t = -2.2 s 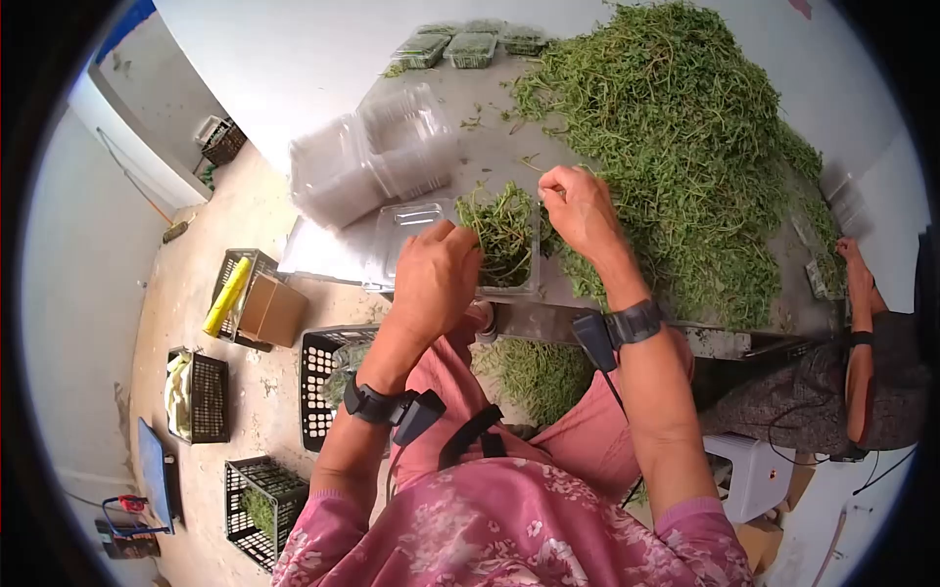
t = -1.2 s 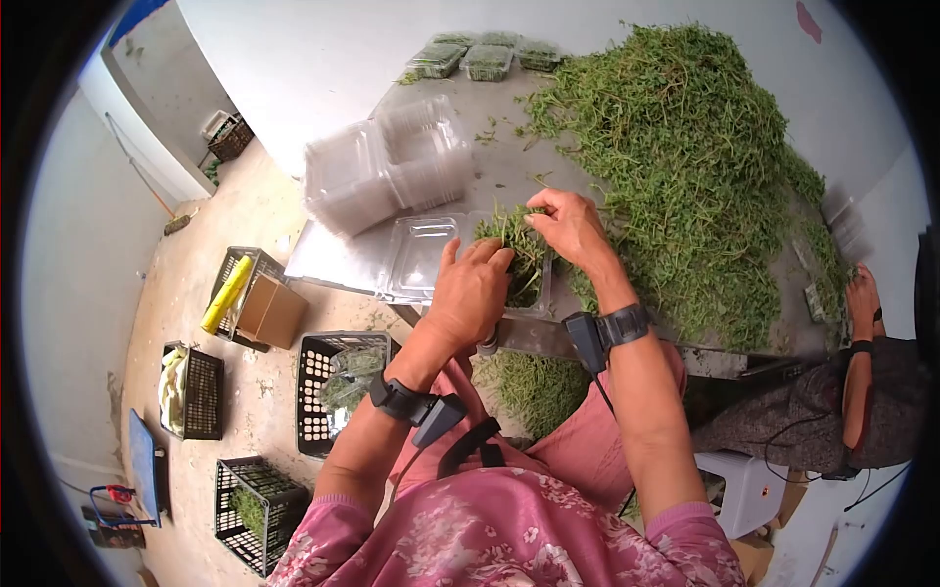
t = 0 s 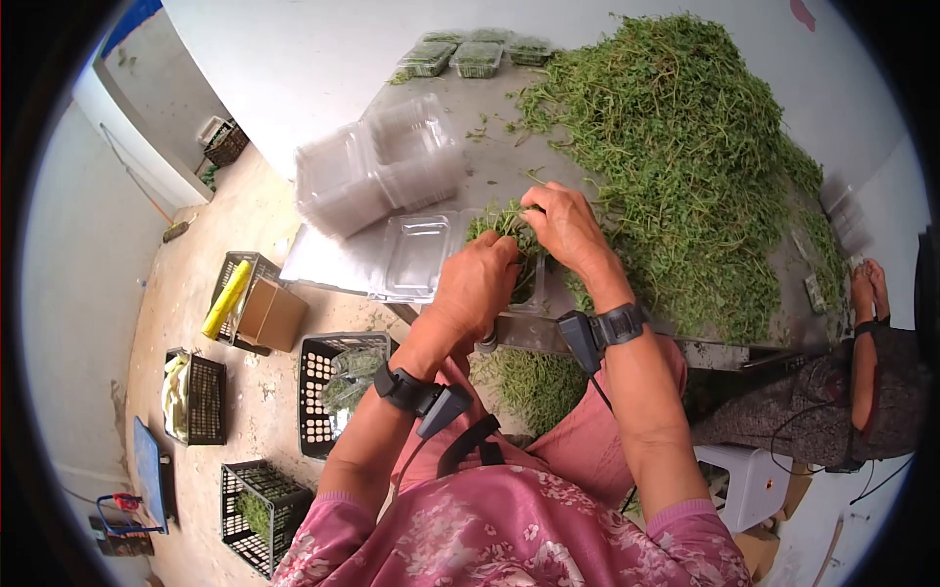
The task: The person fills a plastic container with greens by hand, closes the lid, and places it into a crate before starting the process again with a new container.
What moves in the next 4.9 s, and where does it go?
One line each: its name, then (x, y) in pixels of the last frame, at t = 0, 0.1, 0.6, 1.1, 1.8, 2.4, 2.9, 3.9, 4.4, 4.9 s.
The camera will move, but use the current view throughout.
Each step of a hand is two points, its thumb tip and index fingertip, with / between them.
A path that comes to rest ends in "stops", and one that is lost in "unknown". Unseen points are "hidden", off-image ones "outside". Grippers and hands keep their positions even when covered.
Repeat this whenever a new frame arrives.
thin green sprig: hidden hidden (530, 212) (546, 186) stops
left hand: (514, 268)/(507, 261) (512, 269)/(505, 262) (509, 276)/(506, 265) (509, 276)/(505, 266) (471, 245)/(464, 236) (448, 261)/(447, 255) (455, 282)/(450, 269) (487, 274)/(485, 269) (503, 272)/(502, 258) (524, 272)/(517, 234)
right hand: (527, 214)/(530, 203) (525, 212)/(528, 204) (531, 203)/(534, 198) (563, 173)/(568, 169) (500, 230)/(499, 224) (501, 252)/(502, 246) (503, 248)/(507, 240) (511, 259)/(505, 258) (556, 200)/(559, 198) (542, 201)/(539, 198)

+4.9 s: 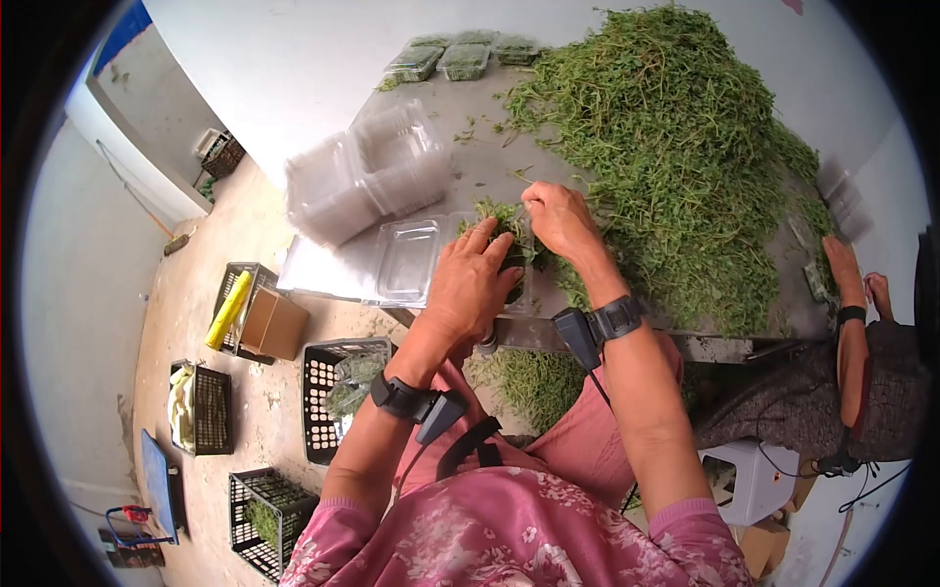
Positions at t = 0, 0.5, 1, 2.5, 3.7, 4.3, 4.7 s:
clear plastic clamshell container: (452, 263) (448, 264) (442, 265) (427, 268) (439, 273) stops
bunch of leafy greens: (501, 247) (498, 244) (498, 253) (484, 261) (509, 257) stops
left hand: (513, 273)/(505, 235) (512, 274)/(505, 240) (495, 291)/(497, 256) (475, 297)/(486, 271) (497, 292)/(508, 268) (505, 271)/(511, 254) (504, 268)/(508, 252)
right hand: (529, 201)/(527, 198) (526, 211)/(526, 209) (527, 227)/(531, 226) (517, 243)/(520, 241) (538, 242)/(538, 239) (522, 238)/(523, 236) (512, 235)/(513, 234)

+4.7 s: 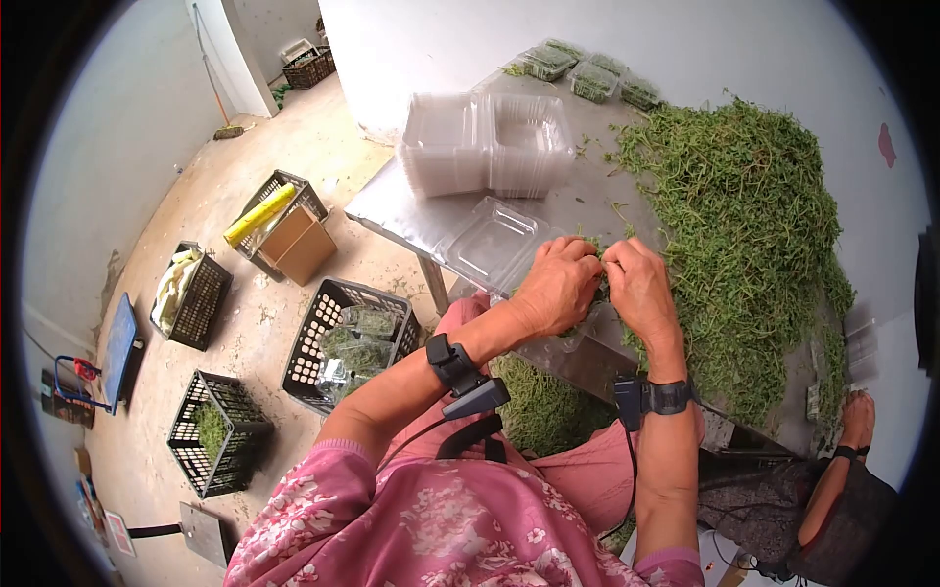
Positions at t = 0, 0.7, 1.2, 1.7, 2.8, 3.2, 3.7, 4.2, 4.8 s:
bunch of leafy greens: (596, 271) (594, 276) (588, 289) stops
left hand: (589, 285)/(598, 272) (586, 281)/(588, 270) (584, 287)/(578, 280) (584, 284)/(580, 279) (586, 288)/(587, 276) (585, 290)/(590, 274) (585, 287)/(593, 271) (580, 271)/(585, 259) (582, 272)/(584, 265)

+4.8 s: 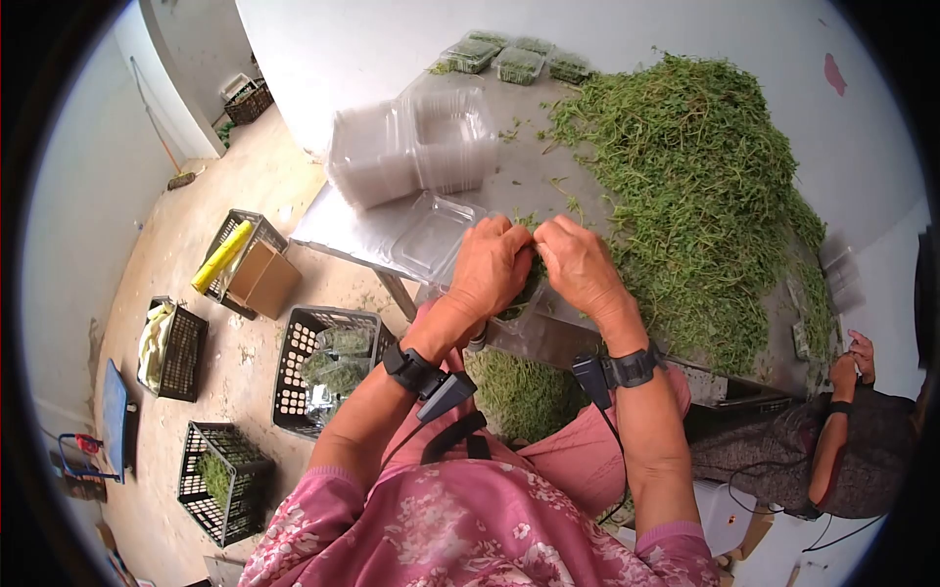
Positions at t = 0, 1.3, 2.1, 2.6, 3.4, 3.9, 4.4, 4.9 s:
left hand: (522, 252)/(524, 246) (519, 249)/(519, 231) (550, 301)/(525, 257) (548, 299)/(526, 267) (547, 293)/(523, 265) (477, 242)/(475, 216) (479, 273)/(477, 252) (510, 278)/(504, 264)
right hand: (541, 244)/(544, 239) (569, 213)/(566, 209) (519, 228)/(524, 217) (525, 233)/(524, 235) (531, 222)/(537, 216) (564, 216)/(564, 207) (551, 220)/(554, 211) (543, 263)/(546, 259)

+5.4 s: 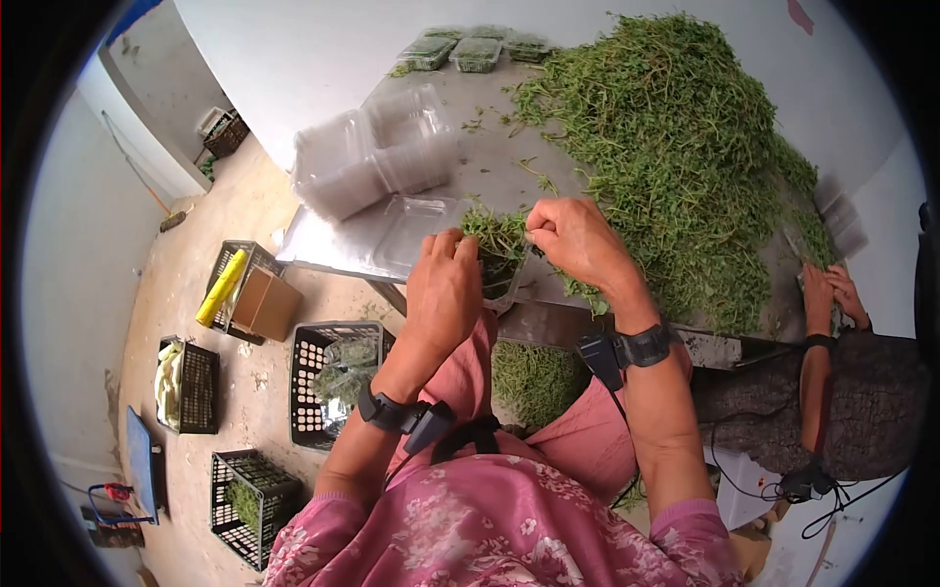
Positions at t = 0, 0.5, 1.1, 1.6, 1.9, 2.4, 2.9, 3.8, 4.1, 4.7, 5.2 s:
clear plastic clamshell container: (451, 245) (448, 246) (431, 247) (426, 246) (426, 245) (422, 242) (422, 237) (420, 241) (426, 239) stops
bunch of leafy greens: (495, 247) (489, 246) (477, 249) (475, 248) (475, 246) (478, 237) (465, 233) (476, 243) (481, 242) (473, 242) (464, 249)
left hand: (473, 264)/(473, 242) (476, 269)/(478, 252) (470, 273)/(472, 257) (498, 303)/(482, 272) (502, 309)/(481, 272) (506, 302)/(476, 256) (484, 301)/(472, 268) (474, 299)/(466, 247) (477, 300)/(469, 252) (475, 300)/(471, 259) (472, 300)/(476, 263)
right hand: (531, 234)/(535, 227) (518, 237)/(522, 234) (499, 241)/(498, 236) (505, 246)/(503, 235) (506, 244)/(501, 235) (519, 223)/(518, 214) (479, 238)/(478, 232) (488, 243)/(479, 241) (489, 242)/(481, 239) (482, 242)/(473, 236) (478, 230)/(470, 219)

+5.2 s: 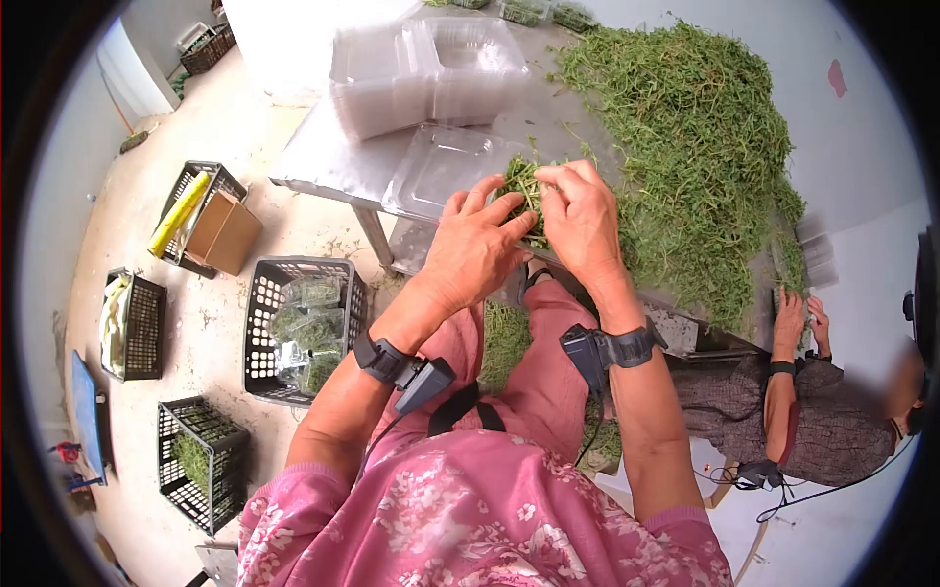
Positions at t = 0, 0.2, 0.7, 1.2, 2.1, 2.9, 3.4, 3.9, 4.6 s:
clear plastic clamshell container: (486, 183) (495, 186) (506, 193) (504, 193) (504, 185) (499, 183) (492, 177) stops
bunch of leafy greens: (526, 201) (541, 201) (545, 202) (542, 202) (541, 200) (542, 188) (536, 184) stops
left hand: (516, 256)/(532, 218) (519, 256)/(535, 215) (526, 258)/(533, 216) (499, 264)/(536, 216) (502, 266)/(537, 212) (539, 264)/(550, 216) (520, 259)/(528, 221) (515, 257)/(525, 219) (510, 259)/(521, 213)
right hand: (550, 184)/(542, 171) (603, 187)/(599, 175) (587, 217)/(592, 207) (588, 219)/(590, 209) (583, 221)/(588, 208) (652, 210)/(652, 204) (639, 195)/(640, 197) (617, 192)/(623, 191) (605, 166)/(611, 170)

